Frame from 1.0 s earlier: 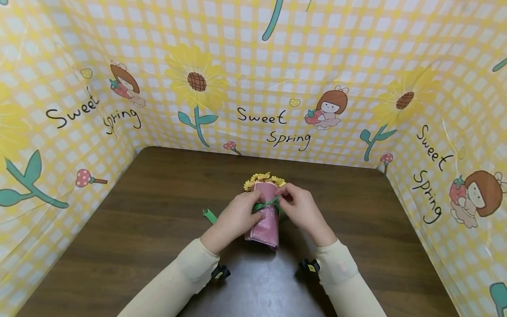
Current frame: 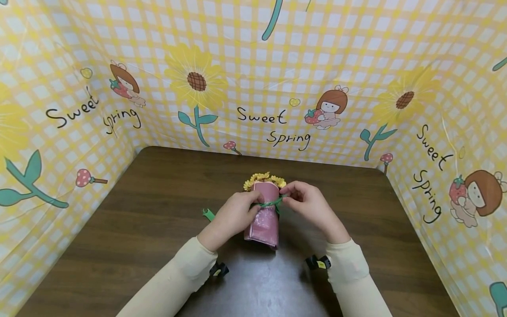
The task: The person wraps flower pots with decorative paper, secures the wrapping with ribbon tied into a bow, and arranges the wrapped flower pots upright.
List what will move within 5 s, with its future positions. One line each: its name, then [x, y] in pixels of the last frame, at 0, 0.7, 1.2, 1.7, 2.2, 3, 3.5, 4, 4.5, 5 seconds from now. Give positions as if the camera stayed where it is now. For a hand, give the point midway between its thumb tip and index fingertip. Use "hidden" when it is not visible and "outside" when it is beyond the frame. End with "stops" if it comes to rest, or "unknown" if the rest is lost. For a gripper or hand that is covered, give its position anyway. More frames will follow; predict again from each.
left hand: [254, 205] [252, 204] [250, 200] [246, 198] [243, 198] [240, 202] [239, 201] [238, 200] [240, 200] [249, 200]
right hand: [274, 196] [278, 201] [279, 203] [281, 204] [283, 206] [286, 211] [288, 212] [285, 206] [284, 202] [282, 199]

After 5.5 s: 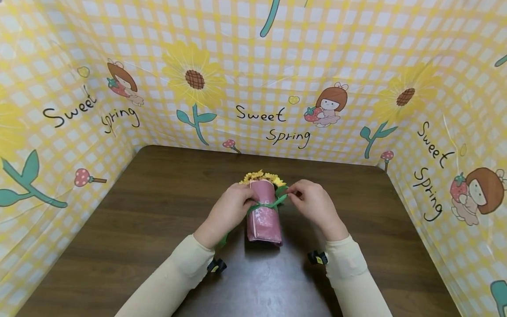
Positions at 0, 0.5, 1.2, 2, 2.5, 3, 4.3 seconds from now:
right hand: [279, 194] [275, 178] [249, 169] [259, 197] stops

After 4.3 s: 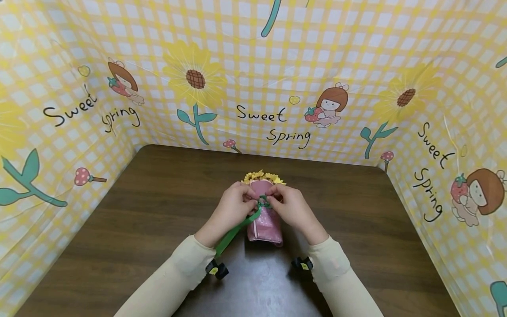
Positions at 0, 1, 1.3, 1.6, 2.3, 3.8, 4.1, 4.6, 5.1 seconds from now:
right hand: [258, 196] [261, 203] [260, 205] [260, 201] [258, 204] [267, 192] stops

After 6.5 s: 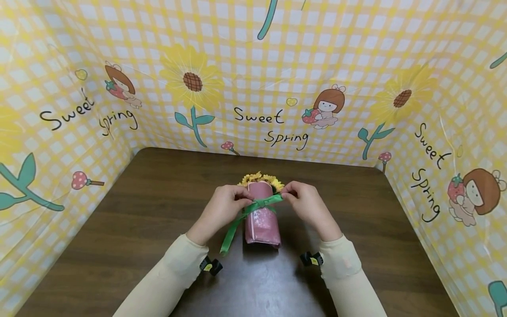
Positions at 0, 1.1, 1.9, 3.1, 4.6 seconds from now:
right hand: [273, 194] [276, 194] [278, 196] [282, 198] [285, 199]

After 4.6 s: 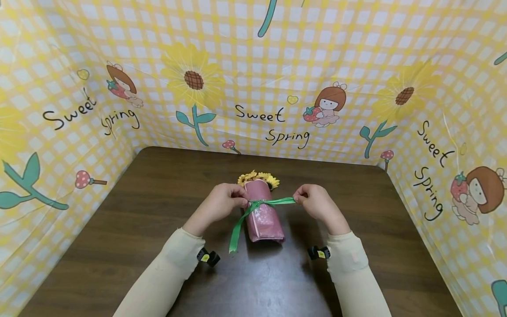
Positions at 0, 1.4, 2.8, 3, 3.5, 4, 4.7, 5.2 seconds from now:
pink-wrapped pot of yellow flowers: [261, 209] [261, 209] [261, 209] [262, 208] [261, 208] [261, 208] [264, 191] [266, 187]
left hand: [239, 201] [241, 199] [237, 201] [238, 207] [240, 210] [241, 211] [245, 190] [248, 188]
right hand: [286, 198] [280, 199] [269, 200] [266, 204] [264, 208] [264, 207] [268, 190] [268, 185]

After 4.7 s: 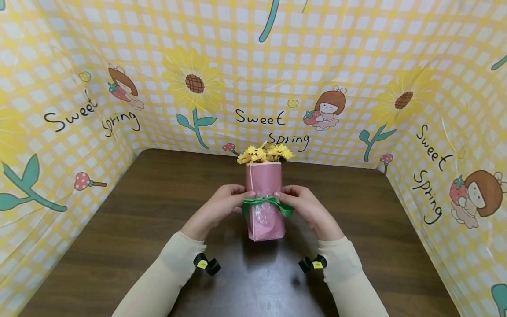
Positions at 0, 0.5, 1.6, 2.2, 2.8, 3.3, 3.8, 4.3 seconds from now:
green ribbon: [263, 200] [263, 203] [259, 212] [259, 213] [257, 215] stops

